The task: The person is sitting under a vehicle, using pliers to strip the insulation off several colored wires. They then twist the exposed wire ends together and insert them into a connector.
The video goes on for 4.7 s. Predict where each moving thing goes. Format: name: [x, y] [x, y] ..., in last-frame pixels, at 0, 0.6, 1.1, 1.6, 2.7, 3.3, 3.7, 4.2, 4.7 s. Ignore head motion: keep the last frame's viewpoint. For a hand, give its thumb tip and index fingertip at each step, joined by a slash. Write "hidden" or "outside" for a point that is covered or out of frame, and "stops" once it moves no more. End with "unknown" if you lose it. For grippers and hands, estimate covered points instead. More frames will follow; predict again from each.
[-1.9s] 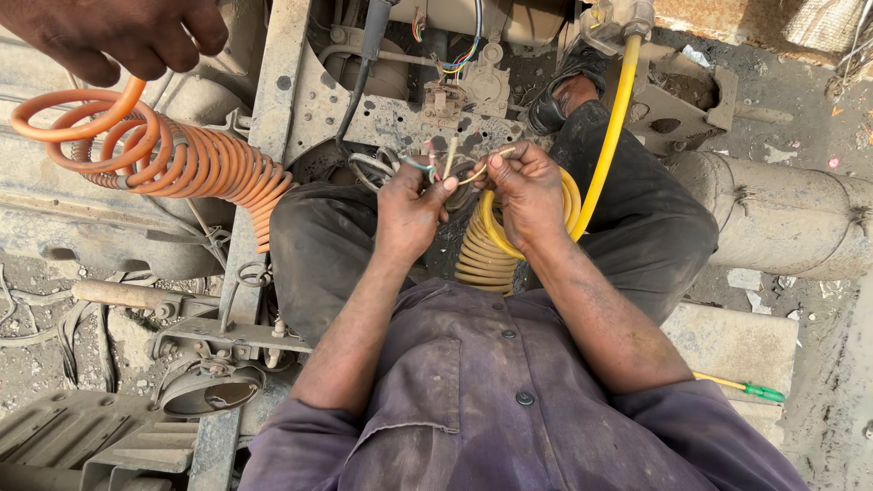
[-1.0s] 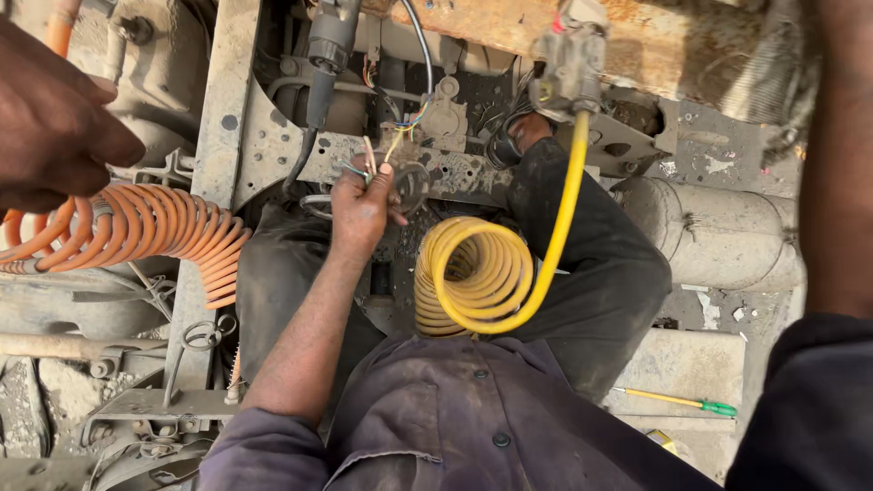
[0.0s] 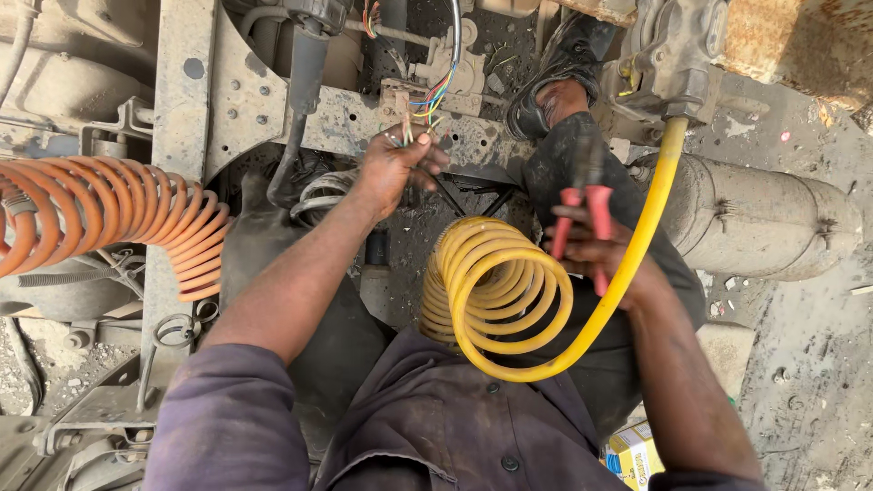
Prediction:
red-handled pliers: [587, 198] [491, 150] [481, 152] [445, 162] [479, 141] stops
grey coiled cable with colored wire ends: [408, 135] [440, 131] [429, 138] [400, 137] [438, 125] [451, 117] [432, 116] [443, 140] [437, 123]
left hand: [428, 139]/[434, 141] [464, 138]/[461, 133] [453, 137]/[452, 139] [413, 143]/[415, 159] [463, 138]/[454, 137] [477, 120]/[458, 123] [458, 119]/[458, 126] [436, 143]/[444, 124] [469, 134]/[446, 131]
right hand: [574, 256]/[561, 211] [513, 200]/[500, 152] [504, 191]/[498, 153] [478, 212]/[450, 209] [499, 175]/[491, 159] [478, 203]/[453, 172] [502, 182]/[488, 166] [493, 185]/[475, 162] [490, 180]/[473, 168]

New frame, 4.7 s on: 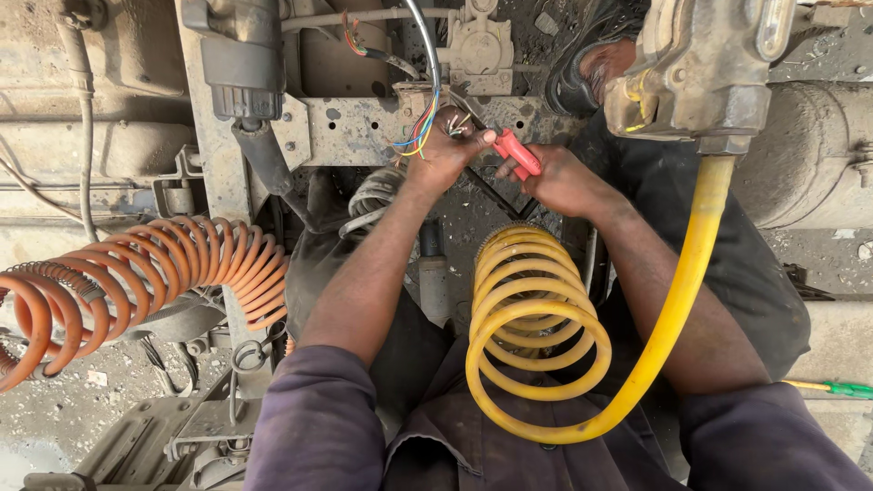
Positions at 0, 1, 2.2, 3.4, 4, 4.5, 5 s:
red-handled pliers: [502, 142] [568, 109] [517, 134] [505, 149] [522, 135] [526, 130] [520, 133]
grey coiled cable with colored wire ends: [457, 127] [455, 109] [475, 126] [475, 125] [450, 108] [448, 109] [436, 111]
left hand: [495, 133]/[469, 133] [467, 107]/[466, 108] [497, 125]/[478, 128] [508, 128]/[487, 125] [456, 112]/[454, 106] [452, 109]/[450, 103] [447, 106]/[446, 106]
right hand: [524, 183]/[504, 170] [563, 170]/[554, 109] [509, 189]/[490, 149] [507, 216]/[484, 180] [535, 203]/[516, 163] [541, 188]/[523, 149] [531, 189]/[527, 171]

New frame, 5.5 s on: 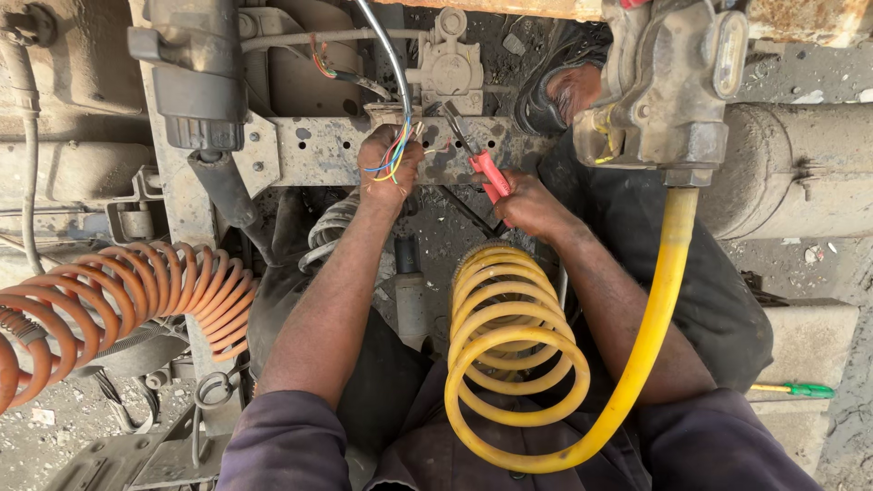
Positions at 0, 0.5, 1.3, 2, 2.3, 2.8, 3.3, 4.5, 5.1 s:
red-handled pliers: [479, 160] [476, 153] [471, 164] [464, 163] [465, 173] [484, 170] [483, 180] [471, 175] [496, 158]
grey coiled cable with colored wire ends: [415, 136] [422, 138] [430, 152] [423, 150] [437, 153] [430, 137] [434, 155] [441, 156] [428, 130]
left hand: [421, 144]/[415, 136] [424, 140]/[420, 139] [436, 146]/[433, 141] [457, 150]/[438, 149] [468, 156]/[442, 146] [446, 139]/[448, 149] [443, 184]/[446, 156] [471, 158]/[453, 155] [435, 127]/[434, 134]
right hand: [497, 211]/[484, 185] [504, 200]/[490, 174] [498, 204]/[488, 169] [498, 213]/[470, 193] [488, 247]/[453, 211] [511, 227]/[483, 202] [508, 241]/[486, 216] [488, 248]/[460, 208] [517, 226]/[495, 183]

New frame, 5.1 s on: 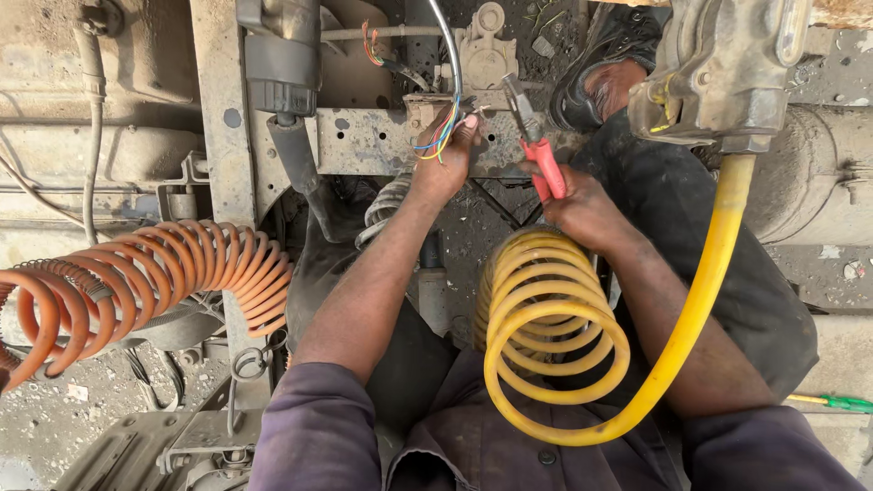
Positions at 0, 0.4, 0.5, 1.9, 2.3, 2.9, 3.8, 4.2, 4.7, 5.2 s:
red-handled pliers: [535, 146] [521, 151] [519, 150] [542, 130] [538, 130] [535, 136] [535, 121] [560, 119] [525, 153] [521, 150]
grey coiled cable with colored wire ends: [471, 116] [473, 129] [475, 132] [449, 116] [463, 124] [443, 110] [473, 128] stops
left hand: [478, 112]/[476, 120] [494, 130]/[490, 134] [507, 144]/[493, 136] [453, 117]/[448, 110] [464, 122]/[458, 116] [438, 109]/[440, 99] [479, 124]/[486, 125] [485, 124]/[485, 129] [486, 131]/[490, 120] [488, 125]/[484, 126]
right hand: [551, 213]/[531, 171] [547, 195]/[536, 177] [542, 198]/[527, 185] [548, 190]/[545, 156] [547, 190]/[544, 153] [547, 194]/[544, 168] [516, 167]/[517, 169] [540, 175]/[538, 149] [535, 210]/[518, 165] [534, 190]/[527, 166]

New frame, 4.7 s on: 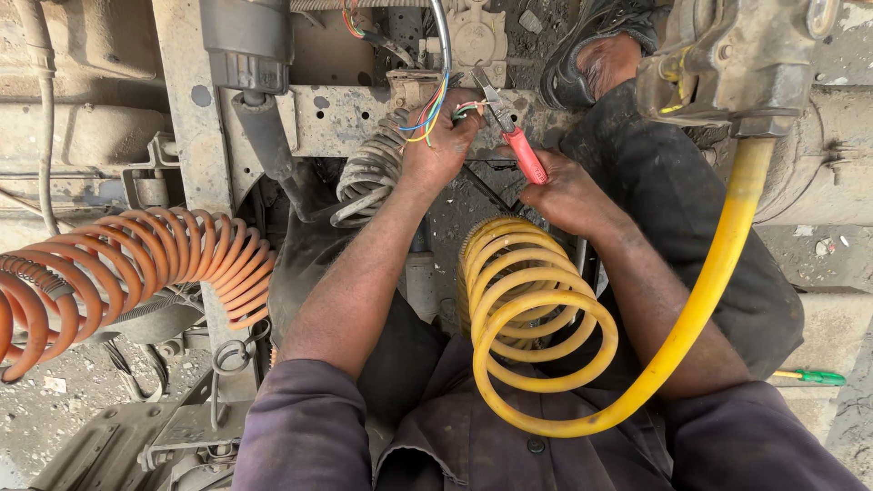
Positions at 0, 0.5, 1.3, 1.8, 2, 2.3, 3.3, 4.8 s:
red-handled pliers: [514, 136] [510, 133] [505, 145] [506, 137] [500, 139] [554, 89] [518, 115] [505, 139]
grey coiled cable with colored wire ends: [467, 109] [462, 103] [482, 128] [462, 126] [461, 116] [455, 99] [455, 100] [461, 118]
left hand: [473, 113]/[477, 101] [476, 107]/[472, 108] [463, 140]/[467, 113] [501, 131]/[472, 124] [493, 121]/[469, 123] [481, 101]/[449, 99] [459, 101]/[471, 95] [498, 125]/[481, 121]
right hand: [526, 197]/[507, 150] [524, 175]/[517, 150] [518, 195]/[505, 177] [535, 185]/[514, 169] [521, 194]/[494, 166] [531, 163]/[515, 109] [529, 170]/[523, 139] [534, 192]/[506, 171]

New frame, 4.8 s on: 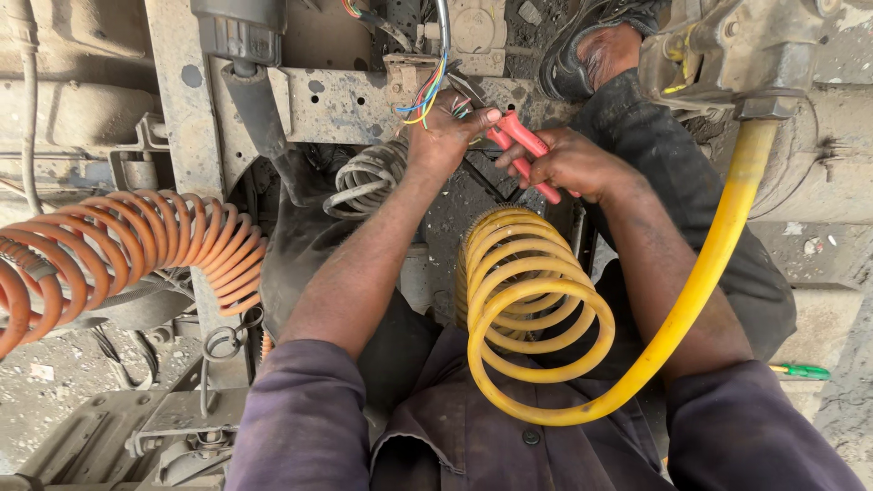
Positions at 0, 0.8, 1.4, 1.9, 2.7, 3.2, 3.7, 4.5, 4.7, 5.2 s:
red-handled pliers: [505, 128] [514, 124] [509, 130] [502, 133] [507, 133] [514, 127] [506, 130] [532, 113] [518, 133] [490, 132]
grey coiled cable with colored wire ends: [461, 106] [464, 99] [473, 113] [471, 107] [485, 107] [470, 96] [475, 105] [468, 91] [460, 98] [472, 109]
left hand: [499, 114]/[482, 110] [483, 97]/[485, 107] [470, 125]/[471, 101] [505, 118]/[471, 119] [512, 111]/[484, 99] [476, 99]/[474, 98] [504, 116]/[475, 109] [461, 87]/[459, 76] [454, 88]/[454, 76] [482, 108]/[486, 114]
right hand: [533, 183]/[505, 161] [532, 186]/[511, 155] [528, 177]/[511, 162] [523, 196]/[494, 164] [504, 202]/[487, 148] [532, 189]/[516, 150] [520, 191]/[498, 142] [537, 181]/[523, 139] [529, 189]/[514, 158] [502, 181]/[509, 173]

